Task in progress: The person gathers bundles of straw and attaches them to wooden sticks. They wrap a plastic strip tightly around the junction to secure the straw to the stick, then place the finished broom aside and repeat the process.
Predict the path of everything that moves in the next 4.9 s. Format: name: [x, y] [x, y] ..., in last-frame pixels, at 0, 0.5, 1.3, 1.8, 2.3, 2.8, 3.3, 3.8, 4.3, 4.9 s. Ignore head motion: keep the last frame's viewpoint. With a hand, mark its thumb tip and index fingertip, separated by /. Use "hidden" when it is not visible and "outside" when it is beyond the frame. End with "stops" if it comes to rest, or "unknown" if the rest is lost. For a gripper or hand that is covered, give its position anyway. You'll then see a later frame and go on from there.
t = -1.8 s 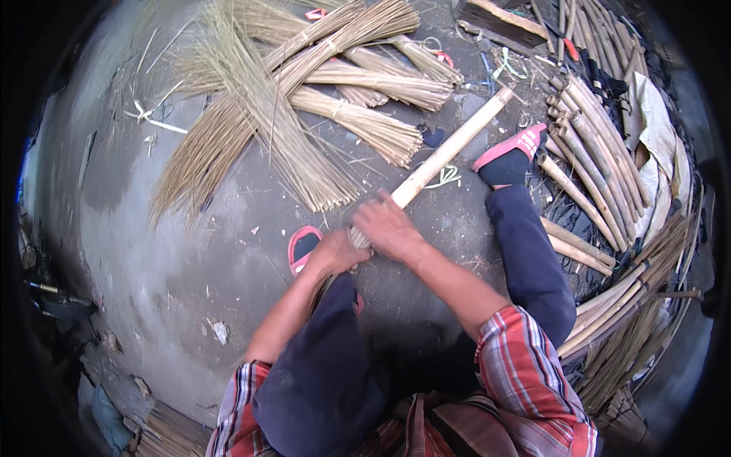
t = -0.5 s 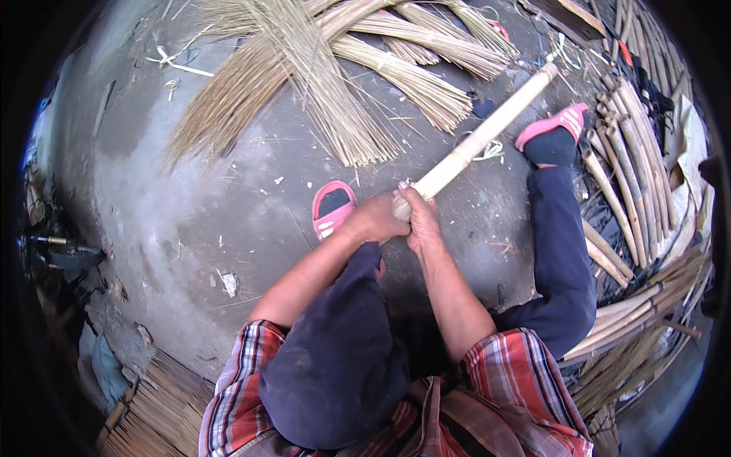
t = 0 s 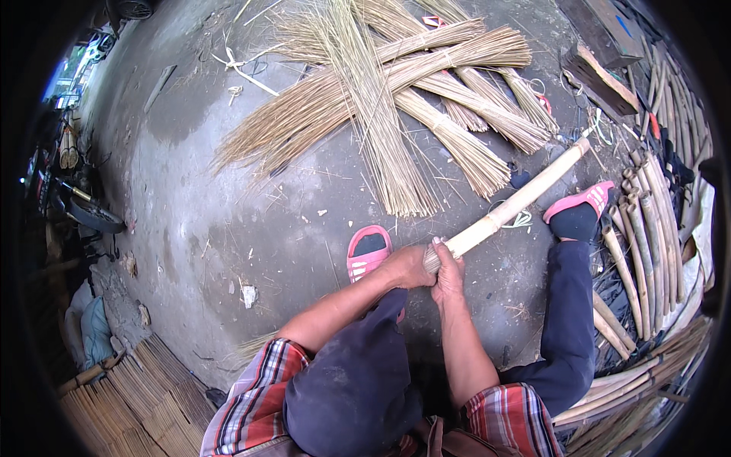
wooden stick broom with straw head: [489, 224] [487, 218] [486, 222] [487, 220] [486, 221] [488, 221] [499, 214] [487, 222] [482, 207] [468, 202]
left hand: [431, 279]/[429, 259] [430, 278]/[429, 260] [427, 280]/[425, 267] [427, 281]/[424, 272] [428, 283]/[426, 270] [425, 283]/[421, 273] [428, 285]/[423, 276] [426, 287]/[418, 269] [410, 267]/[398, 252] [402, 257]/[393, 241]
right hand: [436, 239]/[438, 238] [458, 250]/[460, 246] [471, 250]/[449, 245] [476, 245]/[438, 232] [473, 252]/[433, 239] [438, 247]/[434, 245] [430, 262]/[426, 249] [427, 256]/[428, 251] [442, 245]/[436, 220] [579, 274]/[584, 270]

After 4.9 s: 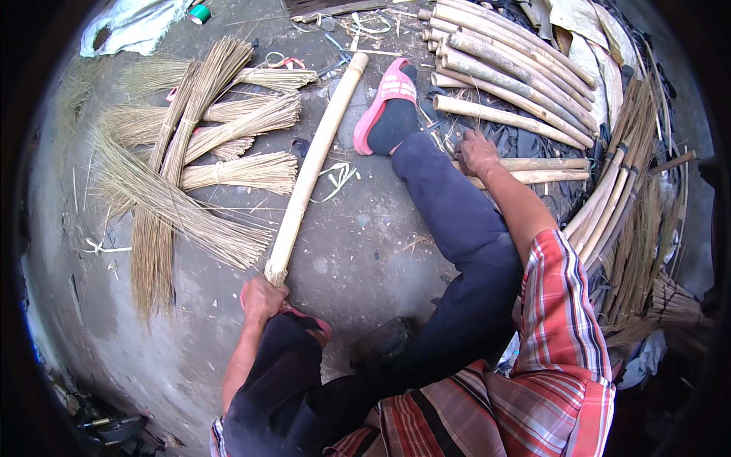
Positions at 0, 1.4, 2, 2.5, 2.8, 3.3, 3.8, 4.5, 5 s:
wooden stick broom with straw head: [299, 200] [304, 203] [303, 214] [305, 214] [304, 214] [158, 231] [316, 209] [306, 213] [309, 211]
dark plastic binding strip: [459, 146] [398, 191] [282, 277] [284, 275] [296, 281] [337, 271] [319, 289] [291, 278] [289, 276]
left hand: [284, 288]/[272, 280] [286, 290]/[274, 281] [289, 286]/[275, 280] [285, 284]/[262, 265] [288, 285]/[276, 277] [200, 289]/[194, 279] [292, 287]/[279, 275] [284, 281]/[270, 269] [292, 281]/[282, 277]
right hand: [459, 158]/[462, 150] [434, 127]/[428, 133] [295, 287]/[297, 295] [277, 275]/[287, 289] [308, 294]/[315, 305] [351, 280]/[363, 283] [328, 261]/[324, 257] [277, 269]/[281, 256] [273, 270]/[279, 260]

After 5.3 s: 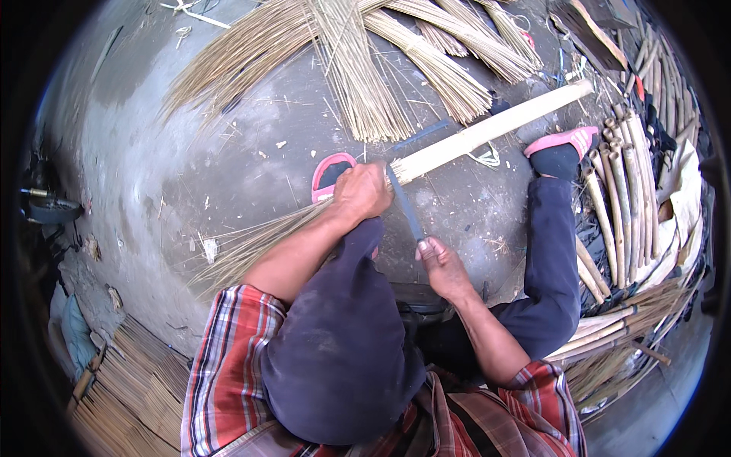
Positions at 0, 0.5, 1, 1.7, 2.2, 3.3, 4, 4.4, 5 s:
wooden stick broom with straw head: [457, 145] [516, 211] [477, 142] [466, 159] [456, 153] [458, 144] [460, 142] [469, 149] [473, 154]
dark plastic binding strip: [404, 203] [412, 230] [397, 178] [408, 201] [400, 187] [405, 180] [419, 198] [420, 206] [408, 187]
left hand: [386, 189]/[380, 174] [415, 268]/[411, 254] [392, 196]/[386, 178] [398, 217]/[396, 213] [384, 215]/[377, 183] [402, 192]/[384, 176] [401, 180]/[380, 175] [411, 177]/[392, 187] [417, 199]/[400, 188]
right hand: [420, 244]/[420, 259] [419, 197]/[420, 185] [395, 158]/[398, 175] [414, 218]/[408, 226] [407, 196]/[408, 205] [416, 198]/[408, 209] [444, 238]/[439, 256] [444, 249]/[442, 260] [433, 196]/[428, 178]

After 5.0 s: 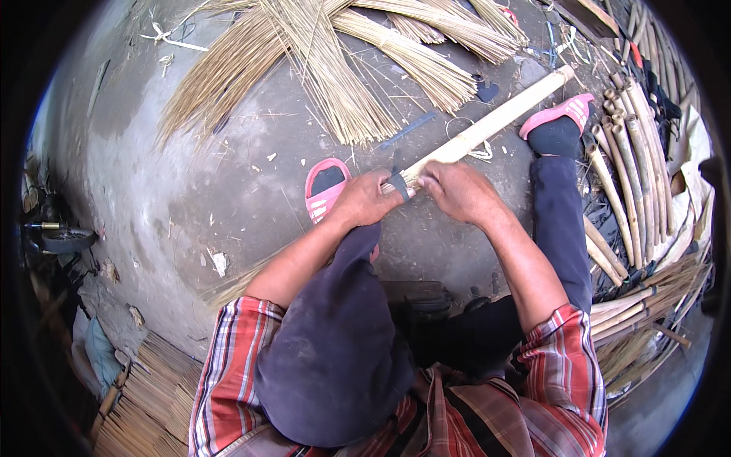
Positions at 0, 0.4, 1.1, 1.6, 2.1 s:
wooden stick broom with straw head: [464, 143] [476, 135] [476, 134] [463, 144] [456, 148]
right hand: [426, 192]/[420, 174] [418, 166]/[420, 161] [415, 175]/[419, 167] [435, 199]/[436, 195] [404, 207]/[414, 205]

